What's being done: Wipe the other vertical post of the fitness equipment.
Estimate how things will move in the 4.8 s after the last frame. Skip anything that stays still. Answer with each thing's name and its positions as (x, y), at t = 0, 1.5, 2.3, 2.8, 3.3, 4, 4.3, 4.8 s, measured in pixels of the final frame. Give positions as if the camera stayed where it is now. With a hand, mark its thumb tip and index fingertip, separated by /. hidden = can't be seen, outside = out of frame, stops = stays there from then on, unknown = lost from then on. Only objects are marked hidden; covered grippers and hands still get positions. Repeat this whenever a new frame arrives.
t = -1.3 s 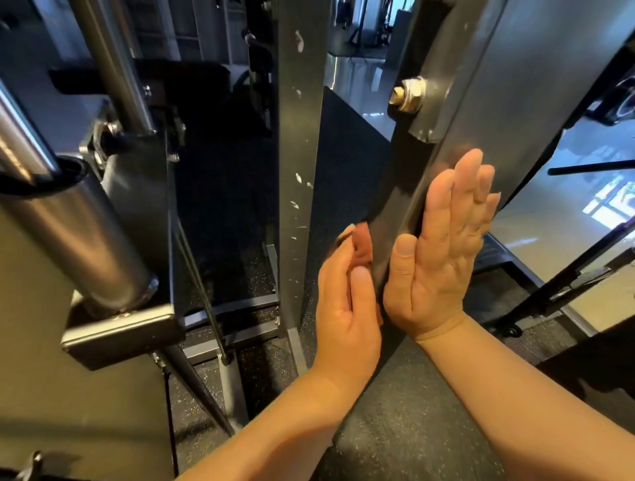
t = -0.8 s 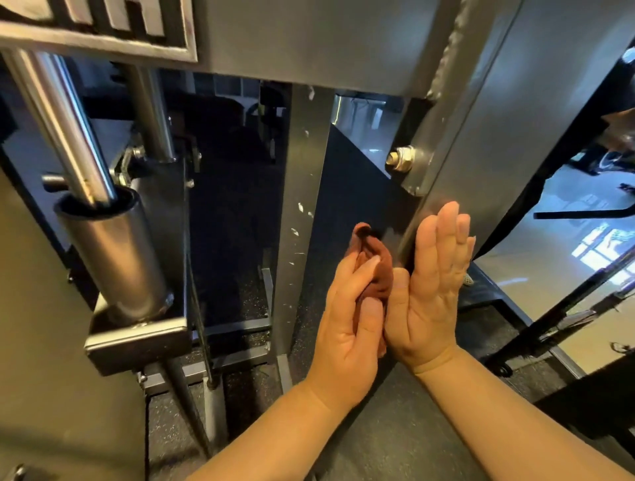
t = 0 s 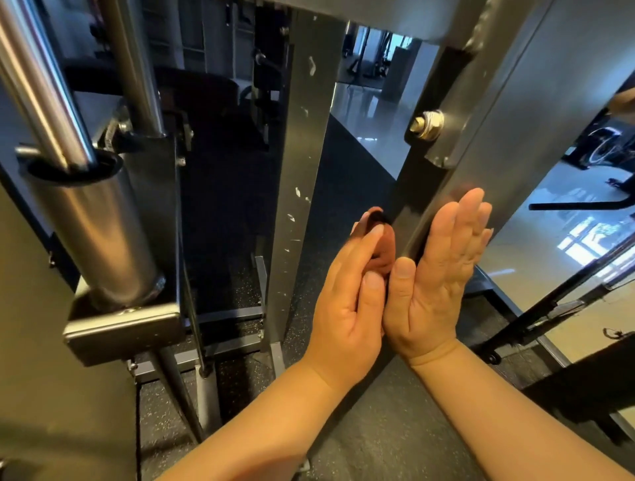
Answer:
reddish-brown cleaning cloth: (380, 248) (357, 303) (353, 311) (334, 351) (323, 380) (316, 397) (326, 370) (320, 376)
left hand: (368, 272)/(370, 226) (354, 323)/(352, 280) (345, 323)/(352, 284) (333, 362)/(333, 342) (323, 385)/(323, 374) (315, 400)/(314, 391) (322, 373)/(323, 362) (314, 385)/(317, 364)
right hand: (410, 254)/(459, 201) (399, 270)/(439, 228) (380, 303)/(414, 272) (362, 333)/(384, 308) (351, 355)/(368, 338) (345, 365)/(360, 349) (339, 374)/(352, 356) (335, 379)/(349, 365)

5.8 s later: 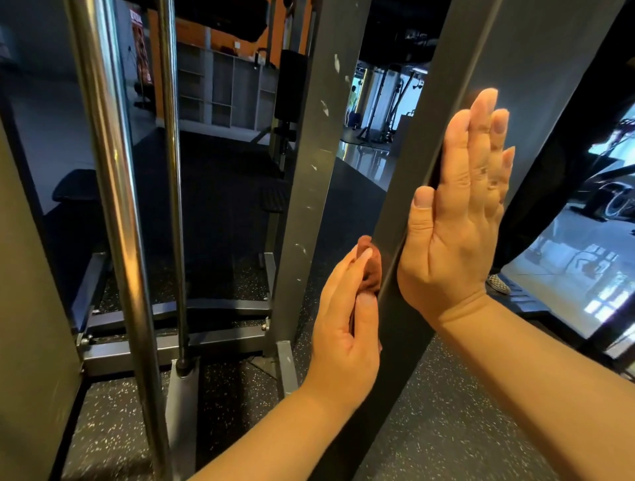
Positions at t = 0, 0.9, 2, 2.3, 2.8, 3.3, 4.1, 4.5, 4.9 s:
reddish-brown cleaning cloth: (370, 270) (356, 317) (327, 385) (313, 418) (321, 410) (304, 432) (343, 360) (363, 302) (416, 157)
left hand: (364, 292)/(369, 246) (347, 337)/(351, 296) (324, 395)/(322, 362) (309, 424)/(308, 396) (321, 432)/(313, 395) (299, 417)/(307, 410) (340, 377)/(335, 333) (362, 322)/(360, 275) (404, 177)/(414, 122)
right hand: (431, 184)/(471, 119) (400, 251)/(439, 200) (368, 337)/(406, 304) (360, 351)/(395, 317) (355, 363)/(392, 330) (351, 378)/(385, 347) (371, 334)/(409, 286) (402, 275)/(455, 224) (460, 137)/(525, 59)

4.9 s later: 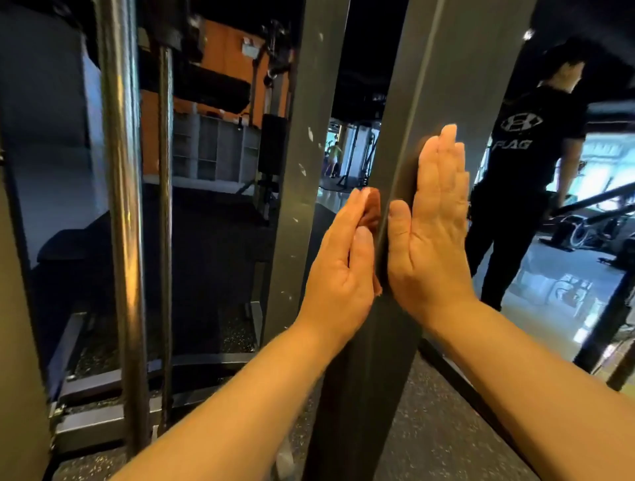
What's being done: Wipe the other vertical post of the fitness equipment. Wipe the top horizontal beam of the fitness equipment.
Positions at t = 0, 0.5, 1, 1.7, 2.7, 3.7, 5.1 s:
reddish-brown cleaning cloth: (371, 216) (386, 155) (393, 131) outside outside hidden hidden
left hand: (364, 232)/(367, 190) (376, 175)/(375, 131) (386, 141)/(383, 103) outside outside unknown
right hand: (402, 200)/(440, 146) (415, 155)/(451, 95) (416, 157)/(450, 96) outside outside outside unknown

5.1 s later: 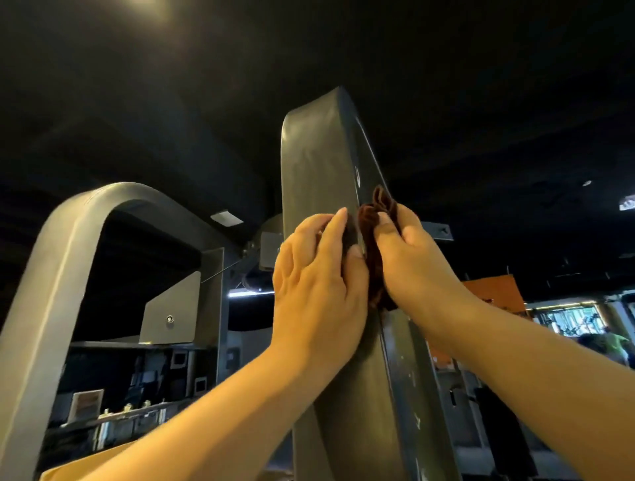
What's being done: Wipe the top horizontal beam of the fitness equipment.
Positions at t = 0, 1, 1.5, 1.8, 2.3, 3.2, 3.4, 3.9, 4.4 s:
reddish-brown cleaning cloth: (375, 238) (367, 162) (361, 158) (369, 187) (367, 196) (375, 201) (365, 176) (366, 180) (361, 176)
left hand: (350, 248)/(343, 208) (351, 183)/(335, 147) (352, 183)/(335, 146) (352, 185)/(337, 148) (344, 184)/(334, 149) (352, 189)/(336, 151) (354, 188)/(336, 150) (352, 188)/(336, 153) (353, 191)/(343, 154)
right hand: (383, 210)/(368, 198) (367, 163)/(373, 132) (361, 150)/(357, 136) (370, 182)/(368, 160) (373, 182)/(362, 166) (372, 193)/(373, 168) (366, 167)/(362, 146) (366, 177)/(367, 149) (373, 173)/(366, 149)

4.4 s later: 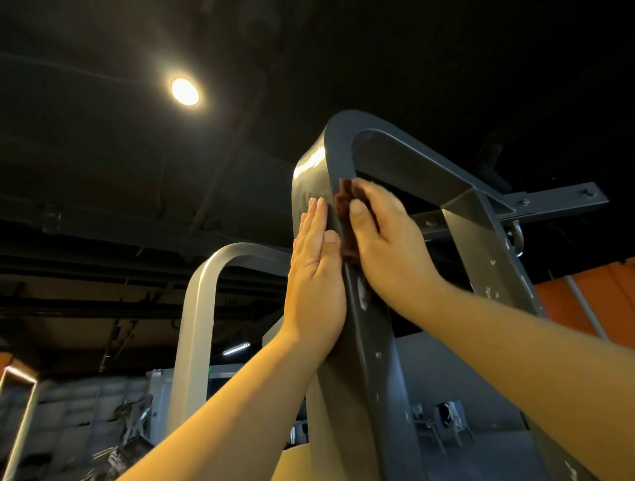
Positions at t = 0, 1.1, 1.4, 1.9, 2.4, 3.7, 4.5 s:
reddish-brown cleaning cloth: (348, 210) (362, 301) (360, 269) (347, 219) (347, 227) (369, 341) (359, 288)
left hand: (333, 232)/(324, 195) (331, 270)/(325, 230) (331, 269)/(323, 230) (330, 270)/(323, 231) (332, 266)/(323, 229) (340, 310)/(330, 262) (340, 318)/(328, 269)
right hand: (355, 205)/(350, 179) (362, 304)/(359, 256) (360, 266)/(359, 226) (347, 207)/(346, 179) (347, 216)/(344, 191) (368, 343)/(357, 304) (366, 298)/(355, 265)

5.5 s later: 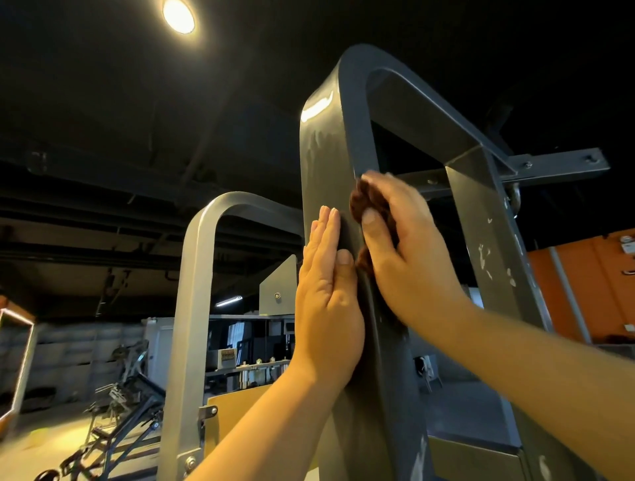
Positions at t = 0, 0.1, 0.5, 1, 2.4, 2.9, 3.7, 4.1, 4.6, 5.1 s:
reddish-brown cleaning cloth: (366, 210) (369, 268) (356, 189) (365, 208) (393, 321) (373, 220) (372, 200) (353, 105) (367, 176) (380, 253)
left hand: (347, 254)/(338, 209) (345, 258)/(338, 209) (345, 256)/(338, 208) (344, 261)/(333, 213) (350, 310)/(336, 262) (357, 283)/(342, 234) (345, 206)/(327, 170) (344, 205)/(326, 169) (338, 222)/(328, 187) (351, 282)/(337, 238)
right hand: (367, 219)/(362, 177) (369, 271)/(358, 228) (348, 195)/(348, 152) (362, 210)/(358, 163) (387, 336)/(384, 282) (366, 224)/(361, 193) (367, 205)/(367, 160) (355, 101)/(348, 85) (363, 173)/(357, 142) (377, 256)/(375, 213)

